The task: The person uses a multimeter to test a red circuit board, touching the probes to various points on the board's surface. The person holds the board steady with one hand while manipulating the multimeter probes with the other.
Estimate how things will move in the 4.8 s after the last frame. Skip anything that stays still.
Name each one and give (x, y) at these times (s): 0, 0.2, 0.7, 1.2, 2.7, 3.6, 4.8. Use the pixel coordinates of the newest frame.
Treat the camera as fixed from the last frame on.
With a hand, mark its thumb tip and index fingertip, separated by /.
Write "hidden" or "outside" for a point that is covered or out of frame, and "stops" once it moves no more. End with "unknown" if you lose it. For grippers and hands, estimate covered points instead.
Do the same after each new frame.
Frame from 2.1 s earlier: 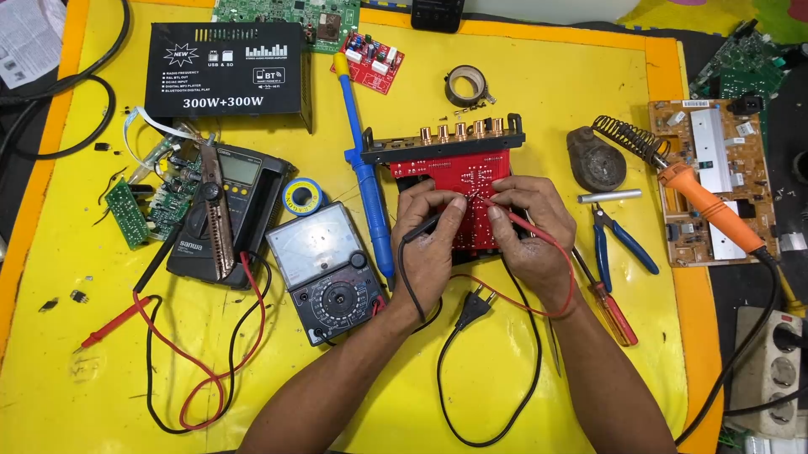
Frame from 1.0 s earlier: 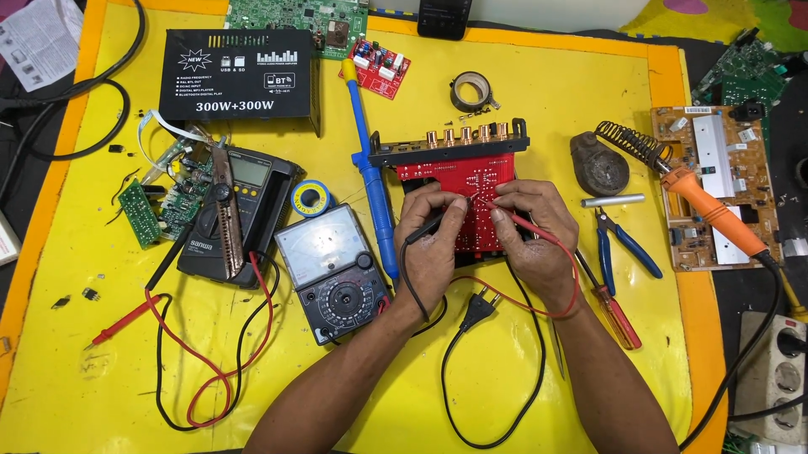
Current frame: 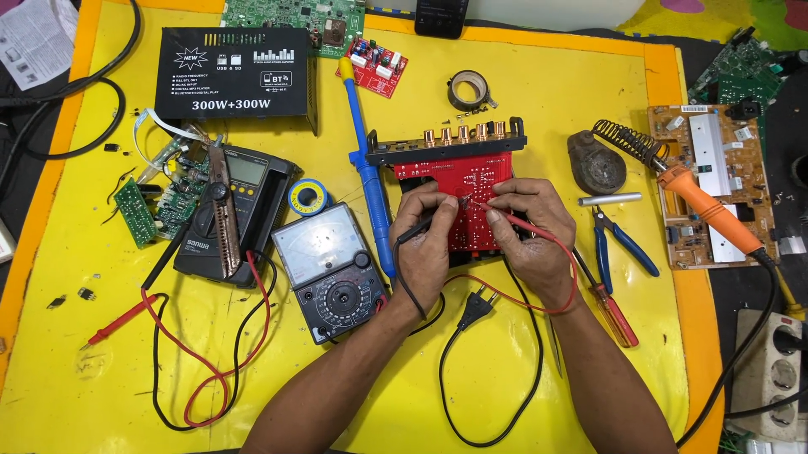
red multimeter probe: (518, 221) (515, 221) (525, 219) (528, 222) (539, 216) stops
left hand: (450, 199)/(451, 201) (451, 200)/(451, 204) (448, 201)/(450, 206) (458, 210)/(456, 213) (462, 205)/(460, 204) stops
right hand: (490, 207)/(492, 200) (488, 206)/(490, 200) (498, 205)/(501, 201) (502, 209)/(502, 209) (511, 202)/(513, 201) (509, 199)/(512, 197) (507, 197)/(511, 192)

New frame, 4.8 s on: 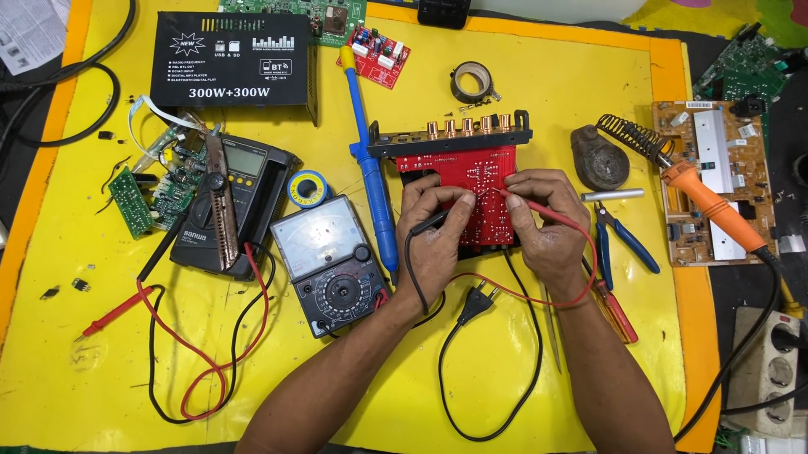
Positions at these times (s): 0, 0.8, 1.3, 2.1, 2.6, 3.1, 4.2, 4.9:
black multimeter probe: (437, 218) (438, 221) (441, 221) (453, 217) (452, 217) (459, 211) stops
left hand: (467, 198)/(465, 194) (470, 199)/(466, 194) (470, 199)/(464, 184) (472, 207)/(469, 181) (473, 205)/(471, 181) (482, 205)/(479, 176) (485, 206)/(482, 174) (477, 204)/(476, 174)
right hand: (511, 192)/(514, 186) (511, 191)/(513, 184) (511, 189)/(517, 182) (525, 189)/(534, 180) (516, 189)/(519, 182) stops

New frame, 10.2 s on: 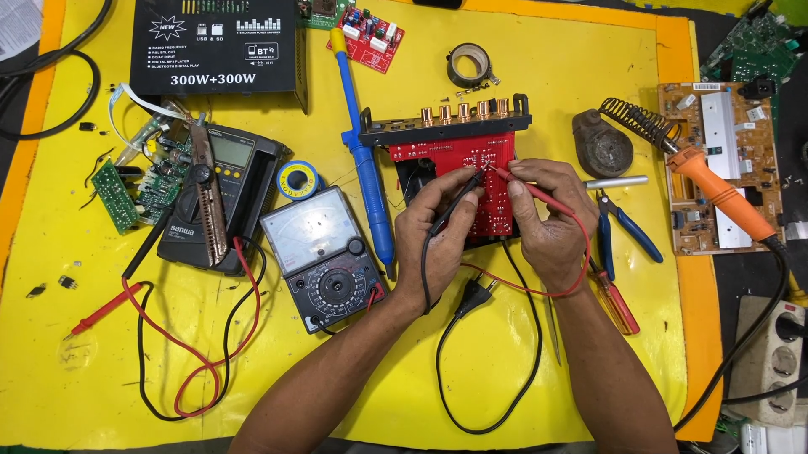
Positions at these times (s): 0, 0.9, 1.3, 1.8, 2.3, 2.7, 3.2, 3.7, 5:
black multimeter probe: (457, 202) (457, 203) (457, 203) (457, 205) (458, 209) (458, 218) stops
red multimeter probe: (532, 189) (531, 190) (531, 189) (531, 189) (558, 186) (565, 185) (552, 204) stops
left hand: (473, 198)/(475, 169) (472, 197)/(475, 168) (475, 199)/(477, 168) (473, 199)/(475, 170) (478, 200)/(476, 174) (478, 210)/(479, 193) stops
right hand: (514, 178)/(516, 170) (513, 179)/(516, 172) (513, 178)/(515, 171) (514, 178)/(516, 171) (543, 175)/(544, 170) (549, 179)/(548, 167) (523, 200)/(525, 188) stops

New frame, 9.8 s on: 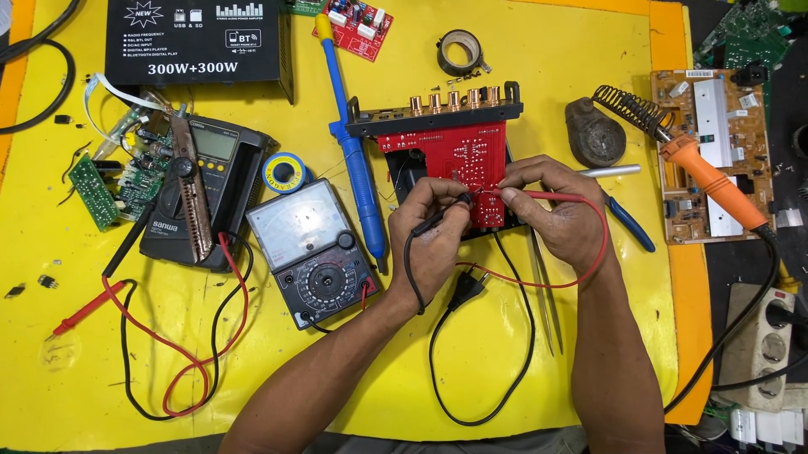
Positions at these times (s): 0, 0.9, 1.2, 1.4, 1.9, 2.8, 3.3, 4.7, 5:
right hand: (505, 190)/(505, 185) (505, 190)/(504, 185) (507, 188)/(505, 183) (506, 186)/(505, 179) (505, 180)/(504, 168) (500, 179)/(502, 168) (500, 180)/(503, 167) (501, 176)/(504, 161) (501, 175)/(503, 161)

